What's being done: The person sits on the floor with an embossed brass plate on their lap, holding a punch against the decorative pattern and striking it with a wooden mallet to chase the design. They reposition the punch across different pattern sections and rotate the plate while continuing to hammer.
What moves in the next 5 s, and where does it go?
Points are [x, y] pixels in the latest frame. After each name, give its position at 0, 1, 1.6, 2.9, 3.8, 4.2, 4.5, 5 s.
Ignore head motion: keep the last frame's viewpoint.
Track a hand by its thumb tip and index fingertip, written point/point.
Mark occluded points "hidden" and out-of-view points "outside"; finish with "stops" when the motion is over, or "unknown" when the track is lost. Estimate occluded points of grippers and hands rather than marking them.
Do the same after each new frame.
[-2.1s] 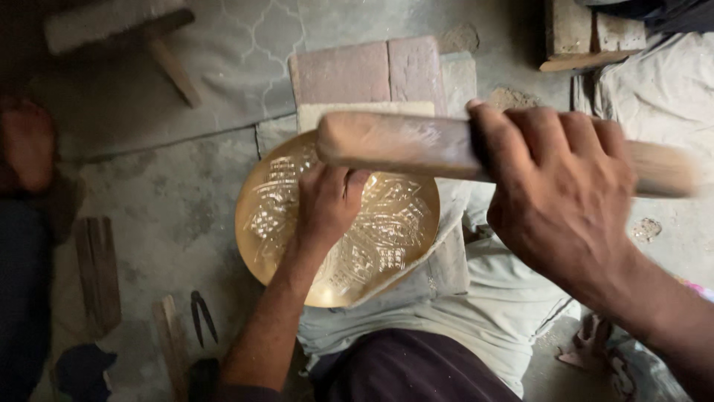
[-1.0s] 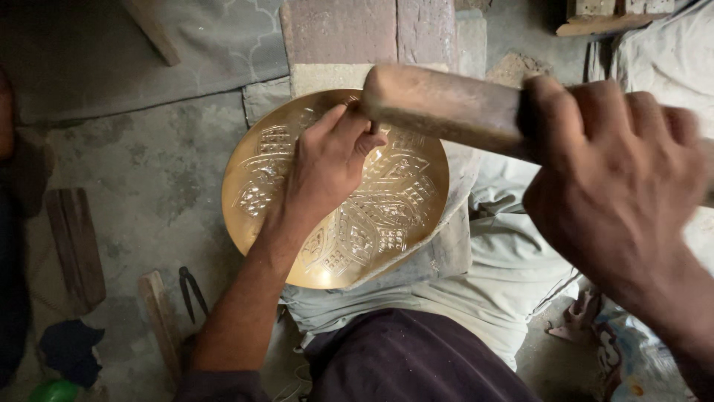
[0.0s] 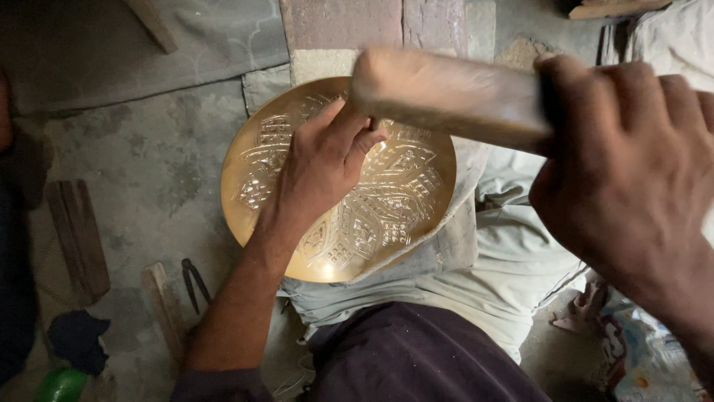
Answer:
wooden mallet stick: [541, 112] [544, 104] [564, 100] [548, 112] [501, 294] [455, 320] stops
metal punch: [369, 121] [395, 102] [395, 105] [382, 100] [270, 271] [312, 287] [274, 319] [239, 254]
white rope strap: [415, 243] [415, 243] [415, 243] [415, 243] [415, 243] [399, 262] [378, 272] [359, 227]
left hand: [386, 134]/[377, 107] [387, 126]/[387, 102] [388, 128]/[388, 100] [388, 117]/[383, 88] [286, 272]/[274, 261] [321, 290]/[302, 266] [295, 315]/[289, 306] [257, 247]/[246, 240]
right hand: [559, 118]/[558, 68] [556, 127]/[562, 80] [575, 120]/[569, 69] [575, 123]/[571, 77] [501, 285]/[519, 253] [432, 293]/[439, 248] [411, 265]/[424, 234] [455, 223]/[482, 175]

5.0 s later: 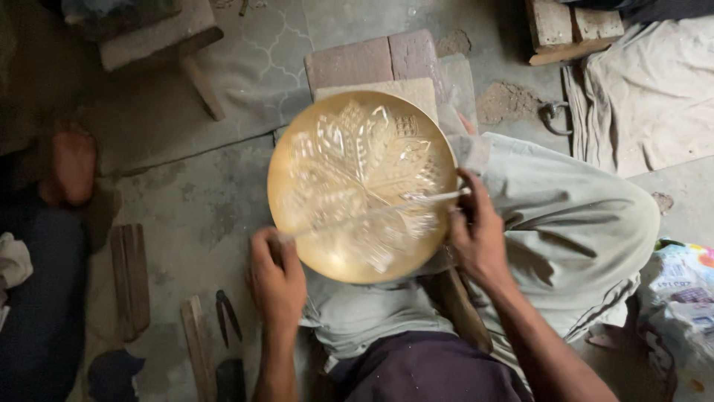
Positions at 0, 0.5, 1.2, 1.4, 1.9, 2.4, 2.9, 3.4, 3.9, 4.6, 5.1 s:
embossed brass plate: [363, 186] [379, 185] [395, 188] [401, 186] [403, 218] [390, 209] stops
wooden mallet stick: [462, 310] [462, 310] [462, 310] [462, 310] [462, 310] [462, 310] [477, 286] [611, 204] outside [524, 138] [543, 171]
metal punch: [276, 248] hidden hidden hidden hidden [284, 257] [334, 138] [349, 138] [361, 152] [425, 129] [398, 118]
white rope strap: [374, 217] [382, 206] [407, 226] [404, 224] [401, 238] [389, 213] [393, 205] stops
cream stone brick: [379, 89] [379, 89] [382, 92] [394, 72] [382, 88] stops
left hand: [291, 240]/[281, 237] [299, 243]/[286, 227] [345, 130]/[331, 95] [362, 119]/[341, 73] [312, 212]/[299, 197] [297, 235]/[283, 230] [361, 141]/[343, 136] [370, 132]/[355, 134] [375, 138]/[364, 144] [405, 136]/[419, 124] [398, 134]/[404, 108]
right hand: [455, 208]/[469, 165] [455, 154]/[459, 137] [488, 164]/[478, 156] [491, 169]/[485, 160] [484, 208]/[487, 188] [508, 212]/[506, 198] [474, 267]/[471, 258] [594, 248]/[618, 220] [428, 27]/[413, 13] [514, 166]/[520, 133] [530, 201]/[547, 182]

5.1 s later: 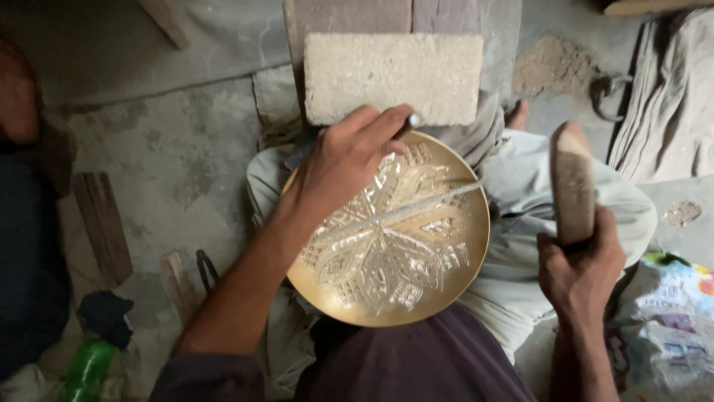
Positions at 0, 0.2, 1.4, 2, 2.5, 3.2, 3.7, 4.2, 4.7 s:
embossed brass plate: [384, 229] [384, 229] [384, 229] [382, 247] [386, 256] stops
wooden mallet stick: [576, 212] [585, 205] [542, 152] [501, 269] [502, 256] [586, 201] [474, 159] [562, 170] [556, 174]
metal punch: [406, 125] [434, 130] [342, 128] [270, 259] [235, 273] [350, 167] [356, 193] [411, 155] [423, 158]
white rope strap: [390, 216] [390, 216] [390, 216] [372, 237] [391, 243] stops
left hand: [403, 144]/[416, 114] [396, 139]/[425, 122] [362, 129]/[347, 129] [272, 277]/[275, 266] [254, 271]/[243, 261] [377, 169]/[356, 166] [376, 177]/[360, 175] [400, 171]/[412, 147] [394, 167]/[414, 154]
right hand: [546, 234]/[575, 215] [556, 225]/[587, 201] [569, 174]/[562, 134] [481, 286]/[492, 239] [486, 274]/[496, 222] [550, 219]/[584, 170] [490, 113]/[452, 72] [573, 177]/[570, 146] [564, 176]/[566, 144]

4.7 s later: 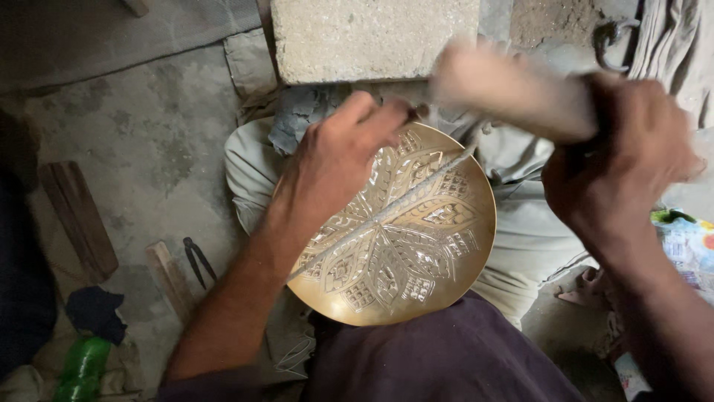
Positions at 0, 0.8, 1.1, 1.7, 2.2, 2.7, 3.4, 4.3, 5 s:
wooden mallet stick: [569, 112] [600, 103] [597, 113] [586, 99] [595, 94] [604, 75] [588, 69] [566, 53] [573, 32]
metal punch: [413, 115] [372, 106] [388, 108] [389, 108] [386, 108] [386, 106] [375, 104] [362, 110] [356, 112]
left hand: [382, 128]/[403, 111] [386, 127]/[369, 97] [396, 134]/[385, 91] [392, 128]/[388, 91] [388, 128]/[384, 97] [391, 126]/[380, 96] [387, 123]/[371, 94] [382, 122]/[361, 106] [378, 122]/[356, 115]
right hand: [571, 124]/[575, 85] [589, 133]/[611, 78] [615, 131]/[629, 82] [581, 119]/[592, 60] [597, 103]/[585, 57] [602, 100]/[606, 40] [596, 92]/[568, 43] [576, 65]/[555, 15] [586, 73]/[541, 7]

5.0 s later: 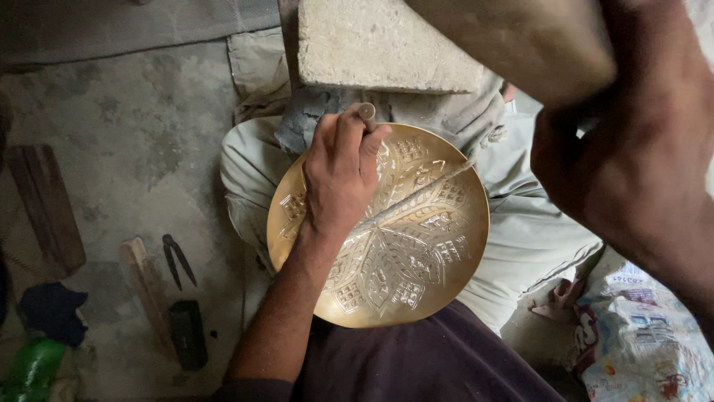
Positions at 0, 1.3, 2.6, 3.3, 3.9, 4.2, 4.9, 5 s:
wooden mallet stick: [575, 61] [519, 71] [491, 240] [595, 112] [537, 86] [520, 87] [495, 55] [522, 69]
metal punch: [367, 117] [356, 119] [299, 170] [377, 126] [371, 142] [372, 153] [374, 131] [377, 141]
left hand: [387, 129]/[365, 120] [379, 130]/[358, 122] [338, 183]/[315, 173] [402, 138]/[387, 129] [400, 140]/[386, 138] [396, 140]/[381, 135] [401, 139]/[388, 141] [401, 139]/[390, 140]
right hand: [582, 98]/[551, 37] [559, 93]/[531, 31] [458, 269]/[485, 234] [567, 165]/[617, 86] [573, 103]/[513, 39] [565, 103]/[505, 27] [525, 71]/outside [542, 84]/[491, 4]

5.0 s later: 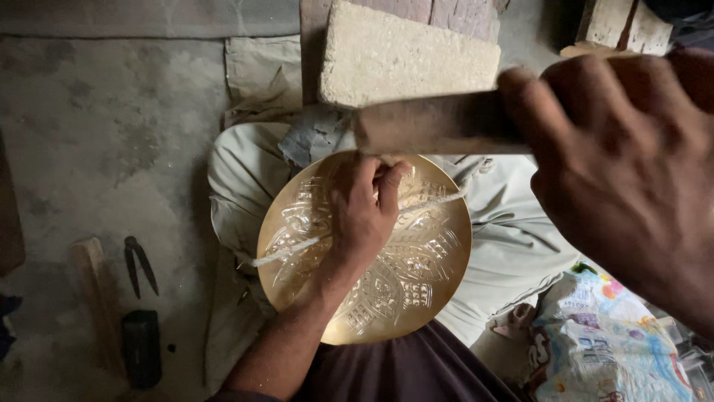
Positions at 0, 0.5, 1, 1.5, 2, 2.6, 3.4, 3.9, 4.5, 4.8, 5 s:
wooden mallet stick: [535, 121] [529, 115] [498, 96] [499, 90] [522, 95] [512, 98] [537, 96] [464, 100] [441, 116] [462, 114] [506, 118]
metal punch: [382, 164] [380, 168] [378, 155] [376, 157] [372, 175] [371, 178] [370, 179] [368, 186] [368, 189] [370, 198] hidden
left hand: [406, 165]/[394, 164] [403, 168]/[390, 168] [403, 165]/[389, 169] [402, 167]/[387, 165] [401, 166]/[385, 167] [398, 169]/[385, 173] [394, 171]/[380, 167] [394, 175]/[378, 177] [392, 176]/[381, 186] stops
right hand: [549, 135]/[517, 63] [552, 113]/[522, 73] [545, 101]/[518, 70] [528, 96]/[512, 57] [542, 85]/[514, 61] [520, 91]/[498, 69] [499, 94]/[481, 73] [514, 105]/[498, 91] [491, 116]/[485, 91] [500, 107]/[502, 93] [496, 118]/[505, 110]

